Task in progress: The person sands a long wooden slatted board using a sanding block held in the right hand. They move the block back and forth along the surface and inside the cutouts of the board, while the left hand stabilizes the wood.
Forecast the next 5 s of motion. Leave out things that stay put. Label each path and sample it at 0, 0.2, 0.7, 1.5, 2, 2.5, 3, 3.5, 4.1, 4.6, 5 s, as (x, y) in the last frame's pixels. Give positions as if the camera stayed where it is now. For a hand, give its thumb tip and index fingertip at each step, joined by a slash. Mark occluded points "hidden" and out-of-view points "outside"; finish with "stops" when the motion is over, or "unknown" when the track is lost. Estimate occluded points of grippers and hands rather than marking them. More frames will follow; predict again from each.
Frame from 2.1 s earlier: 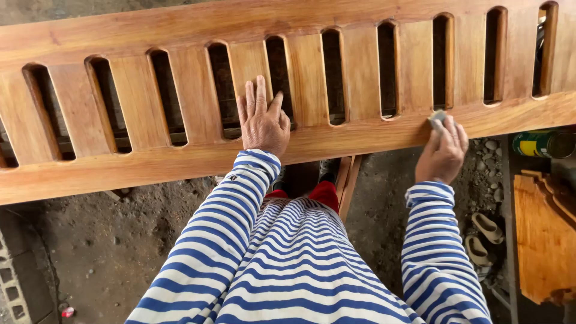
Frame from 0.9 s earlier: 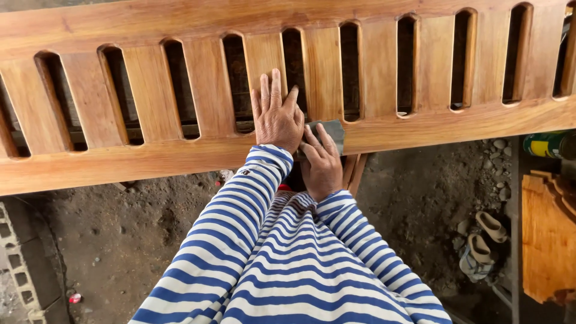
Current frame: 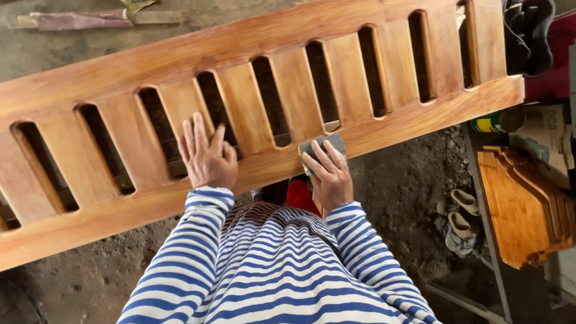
grey folded sandpaper pad: (322, 151) (397, 121) (384, 130) (436, 113) (513, 84) (404, 127) (457, 107) (309, 146) (284, 159) (374, 135) (315, 149)
right hand: (309, 168)/(302, 154) (385, 129)/(384, 120) (366, 142)/(370, 130) (415, 124)/(428, 108) (502, 91)/(501, 84) (394, 142)/(397, 130) (439, 112)/(443, 104) (307, 161)/(296, 155) (275, 172)/(270, 163) (366, 143)/(365, 138) (303, 158)/(302, 151)

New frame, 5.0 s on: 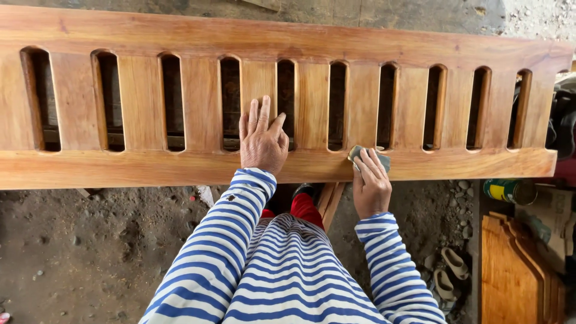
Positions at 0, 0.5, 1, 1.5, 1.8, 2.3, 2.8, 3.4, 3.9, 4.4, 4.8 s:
grey folded sandpaper pad: (369, 159) (366, 87) (372, 108) (369, 140) (366, 107) (360, 140) (362, 71) (370, 109) (367, 144) (369, 80) (359, 140)
right hand: (354, 165)/(355, 158) (361, 100)/(363, 90) (360, 117)/(354, 106) (358, 153)/(352, 141) (359, 119)/(346, 109) (357, 157)/(341, 144) (349, 85)/(345, 74) (357, 121)/(351, 112) (358, 160)/(349, 146) (354, 94)/(351, 82) (351, 151)/(342, 141)

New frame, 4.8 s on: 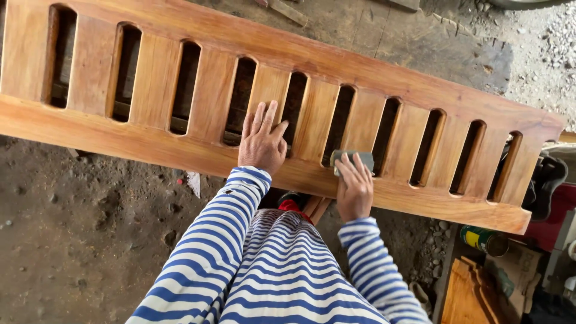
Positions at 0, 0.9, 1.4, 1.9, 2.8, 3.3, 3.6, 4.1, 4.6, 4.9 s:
grey folded sandpaper pad: (352, 163) (283, 163) (287, 147) (300, 122) (317, 108) (293, 149) (303, 108) (295, 147) (293, 124) (294, 133)
left hand: (280, 137)/(286, 123) (290, 150)/(290, 157) (297, 154)/(304, 136) (323, 130)/(320, 114) (337, 117)/(337, 105) (313, 160)/(315, 145) (324, 116)/(325, 102) (316, 155)/(315, 141) (310, 128)/(311, 115) (312, 140)/(310, 126)
right hand: (342, 171)/(336, 160) (288, 154)/(286, 148) (423, 93)/(442, 79) (419, 85)/(436, 72) stops

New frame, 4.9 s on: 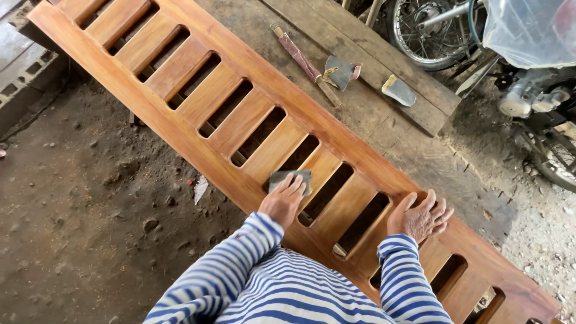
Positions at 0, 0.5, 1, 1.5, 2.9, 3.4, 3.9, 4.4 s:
grey folded sandpaper pad: (290, 183) (301, 175) (323, 167) (292, 192) (249, 171) (342, 162) (256, 72) (357, 157)
left hand: (302, 196)/(305, 184) (308, 189)/(318, 181) (332, 183)/(341, 173) (303, 205)/(307, 198) (258, 188)/(269, 175) (326, 168)/(351, 164) (266, 86)/(276, 82) (354, 172)/(370, 168)

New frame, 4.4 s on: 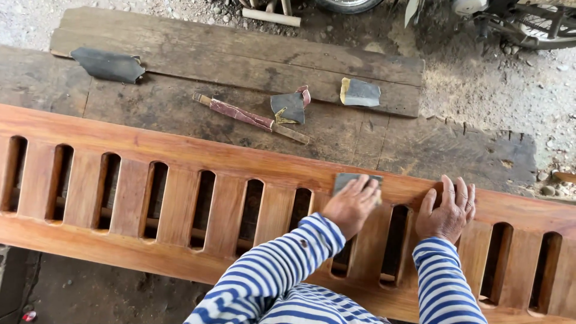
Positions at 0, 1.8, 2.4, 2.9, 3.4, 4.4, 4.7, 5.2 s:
grey folded sandpaper pad: (356, 185) (368, 177) (193, 163) (339, 187) (249, 175) (308, 248) (311, 246) (321, 271)
left hand: (362, 203)/(375, 189) (371, 196)/(387, 183) (212, 170)/(209, 157) (344, 206)/(357, 191) (264, 190)/(268, 175) (298, 236)/(301, 242) (295, 238)/(298, 232) (307, 249)/(313, 245)
right hand: (434, 193)/(444, 178) (435, 194)/(451, 181) (435, 195)/(452, 181) (434, 196)/(450, 183) (434, 195)/(449, 182) (435, 197)/(449, 185) (437, 199)/(452, 185) (322, 270)/(318, 244)

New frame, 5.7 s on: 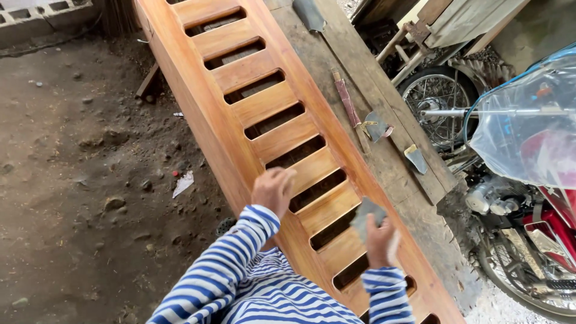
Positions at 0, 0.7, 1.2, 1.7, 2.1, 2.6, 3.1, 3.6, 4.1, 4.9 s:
grey folded sandpaper pad: (368, 217) (365, 211) (373, 194) (368, 203) (345, 157) (365, 202) (324, 140) (357, 183) (409, 253) (332, 129)
left hand: (292, 180)/(295, 172) (273, 168)/(276, 149) (271, 169)/(275, 150) (270, 169)/(275, 149) (271, 171)/(276, 149) (271, 171)/(277, 149) (273, 173)/(277, 149) stops
right hand: (369, 215)/(371, 225) (357, 216)/(372, 196) (369, 186)/(380, 174) (374, 184)/(378, 191) (349, 136)/(353, 144) (371, 179)/(373, 188) (326, 118)/(332, 127) (366, 163)/(367, 170) (429, 232)/(425, 237) (338, 105)/(342, 108)

